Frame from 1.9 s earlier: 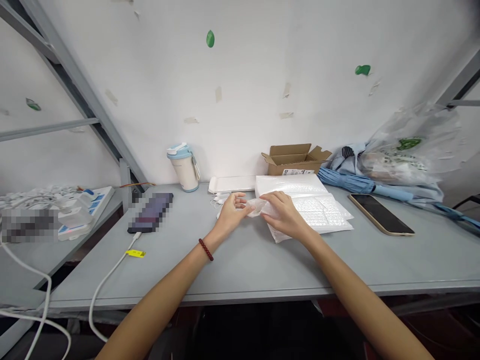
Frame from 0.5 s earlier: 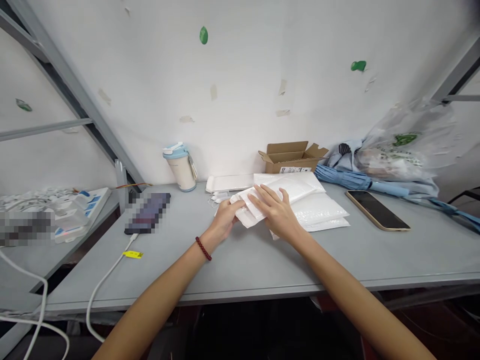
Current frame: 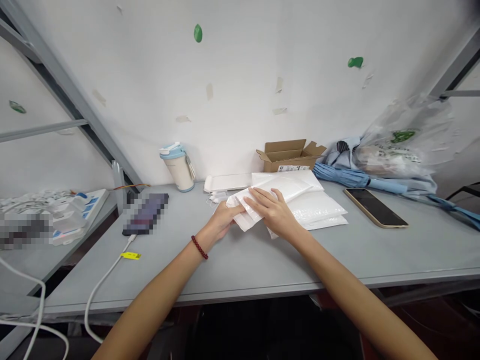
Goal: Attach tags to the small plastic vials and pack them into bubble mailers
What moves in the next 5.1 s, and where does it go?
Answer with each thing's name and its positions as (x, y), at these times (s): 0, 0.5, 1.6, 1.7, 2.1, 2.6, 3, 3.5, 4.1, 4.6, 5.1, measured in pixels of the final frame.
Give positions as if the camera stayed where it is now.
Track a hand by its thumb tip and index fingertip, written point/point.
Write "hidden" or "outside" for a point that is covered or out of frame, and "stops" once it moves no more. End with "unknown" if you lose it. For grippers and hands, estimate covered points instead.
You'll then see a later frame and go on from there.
white bubble mailer: (271, 197) (271, 201) (302, 196) (302, 195) (307, 202) (314, 203) stops
white bubble mailer: (229, 182) (229, 182) (229, 182) (229, 182) (229, 182) (229, 182) (229, 182) (233, 177) (246, 168) (277, 184) (276, 190)
left hand: (250, 205)/(249, 201) (245, 209)/(241, 210) (260, 205)/(252, 200) (265, 209)/(260, 208) (269, 218)/(272, 216) (214, 191)/(219, 190) (215, 190)/(218, 193) (215, 185)/(215, 181) (222, 189)/(229, 187) (242, 199)/(243, 201) (236, 197)/(230, 185)
right hand: (266, 205)/(246, 200) (254, 211)/(238, 206) (265, 192)/(262, 194) (265, 192)/(261, 191) (267, 196)/(266, 194) (268, 195)/(271, 196) (270, 195)/(271, 196) (271, 194)/(273, 193) (275, 189)/(276, 170) (278, 189)/(266, 188) (272, 197)/(260, 190)

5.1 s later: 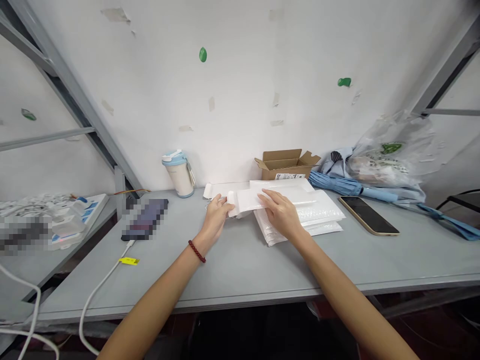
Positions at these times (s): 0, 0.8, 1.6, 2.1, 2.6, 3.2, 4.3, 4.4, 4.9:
white bubble mailer: (273, 197) (291, 204) (290, 206) (291, 207) (291, 207) stops
small clear packet with dark-tipped insert: hidden hidden hidden hidden hidden (227, 209) (230, 195) (232, 195) (236, 197)
left hand: (235, 204)/(229, 192) (246, 218)/(240, 222) (245, 213)/(241, 222) (248, 210)/(244, 221) (246, 215)/(239, 222) (229, 207)/(227, 210) (226, 193)/(224, 194) (226, 193)/(224, 194) (235, 197)/(234, 200)
right hand: (269, 204)/(258, 197) (256, 223)/(249, 196) (258, 217)/(256, 196) (258, 217)/(258, 195) (258, 217)/(257, 196) (268, 204)/(273, 185) (265, 208)/(268, 189) (265, 208)/(268, 189) (265, 210)/(264, 192)

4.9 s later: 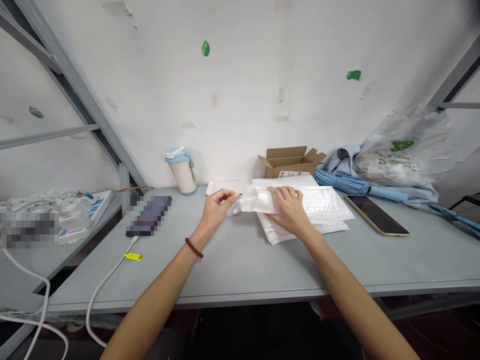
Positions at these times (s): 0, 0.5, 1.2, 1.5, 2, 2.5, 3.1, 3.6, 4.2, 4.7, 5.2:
white bubble mailer: (297, 202) (298, 205) (297, 205) (297, 204) (295, 204) (294, 204) (284, 202) (262, 194) (276, 196) (282, 197) (284, 199)
small clear packet with dark-tipped insert: (239, 195) (253, 206) hidden hidden hidden hidden hidden hidden hidden hidden hidden
small white plastic vial: (237, 210) (238, 211) (239, 211) (220, 194) (248, 205) (250, 204) hidden hidden hidden hidden hidden
left hand: (238, 195)/(237, 198) (255, 210)/(258, 211) (233, 211)/(233, 216) (221, 191)/(222, 194) (249, 207)/(250, 208) (244, 203)/(247, 199) (251, 216)/(251, 211) (243, 205)/(240, 196) (246, 203)/(246, 200) (234, 189)/(241, 201) (250, 206)/(256, 200)
right hand: (268, 208)/(267, 190) (266, 208)/(267, 192) (266, 205)/(269, 189) (267, 204)/(270, 189) (264, 210)/(264, 194) (262, 210)/(262, 193) (259, 215)/(252, 198) (271, 206)/(254, 189) (274, 204)/(254, 195) (262, 206)/(252, 205) (267, 204)/(262, 209)

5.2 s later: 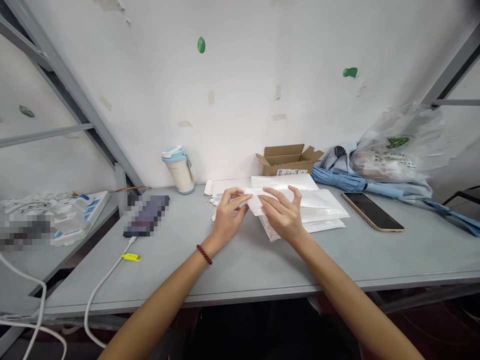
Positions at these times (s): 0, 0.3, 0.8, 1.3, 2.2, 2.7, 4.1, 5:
white bubble mailer: (282, 197) (300, 195) (297, 191) (308, 202) (308, 202) (308, 202) hidden hidden
white bubble mailer: (228, 184) (228, 184) (228, 184) (228, 184) (246, 170) (253, 178) (292, 205) (300, 208)
left hand: (248, 204)/(254, 198) (257, 208)/(260, 208) (266, 198)/(263, 189) (245, 185)/(246, 184) (221, 174)/(223, 176) (234, 194)/(238, 185) (248, 204)/(247, 201) (227, 192)/(223, 200)
right hand: (265, 202)/(260, 207) (269, 197)/(262, 198) (275, 190)/(275, 181) (273, 196)/(273, 187) (272, 197)/(273, 186) (268, 196)/(268, 175) (256, 215)/(249, 188) (262, 204)/(261, 186)

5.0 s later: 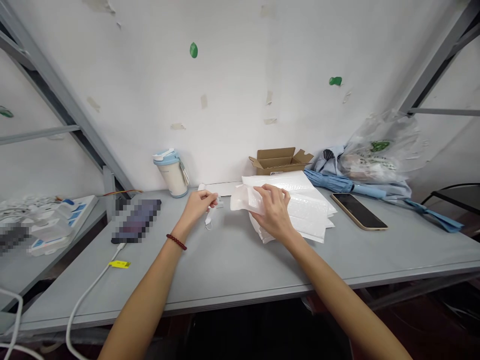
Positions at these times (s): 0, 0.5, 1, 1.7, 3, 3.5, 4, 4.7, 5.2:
small white plastic vial: (209, 217) (213, 221) (235, 200) hidden hidden hidden hidden hidden hidden
small clear packet with dark-tipped insert: (217, 204) (217, 204) hidden hidden (217, 204) (227, 198) (233, 207) (232, 201) hidden
left hand: (220, 194)/(217, 203) (219, 217)/(210, 219) (239, 201)/(239, 196) (252, 213)/(256, 193) (218, 209)/(215, 211) (223, 201)/(222, 201) (232, 209)/(235, 208) (232, 202)/(233, 202) (235, 204)/(232, 198)
right hand: (255, 206)/(254, 189) (252, 205)/(255, 188) (251, 208)/(254, 189) (251, 212)/(249, 193) (250, 211)/(253, 187) (253, 211)/(254, 189) (252, 216)/(249, 195) stops

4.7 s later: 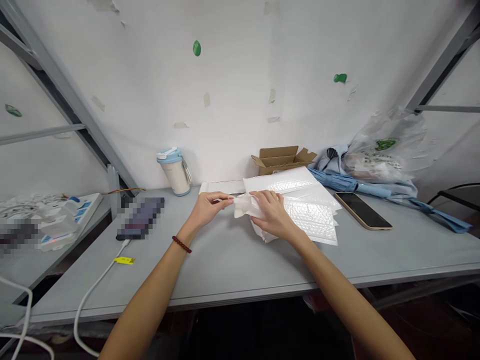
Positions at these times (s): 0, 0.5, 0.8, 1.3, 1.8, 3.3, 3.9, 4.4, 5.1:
white bubble mailer: (290, 215) (290, 214) (287, 213) (268, 197) (271, 196) (272, 202) (288, 201) (288, 188) (301, 199)
left hand: (234, 200)/(235, 201) (237, 203)/(234, 196) (247, 214)/(244, 215) (246, 202)/(244, 201) (240, 204)/(243, 198) (245, 207)/(244, 210) (244, 207)/(253, 201) (245, 199)/(252, 199) (263, 201)/(260, 209)
right hand: (254, 216)/(249, 196) (255, 215)/(249, 195) (253, 218)/(245, 199) (267, 209)/(244, 193) (266, 207)/(250, 188) (251, 211)/(236, 201) (258, 205)/(255, 213) (258, 201)/(253, 198) (264, 195)/(264, 195)

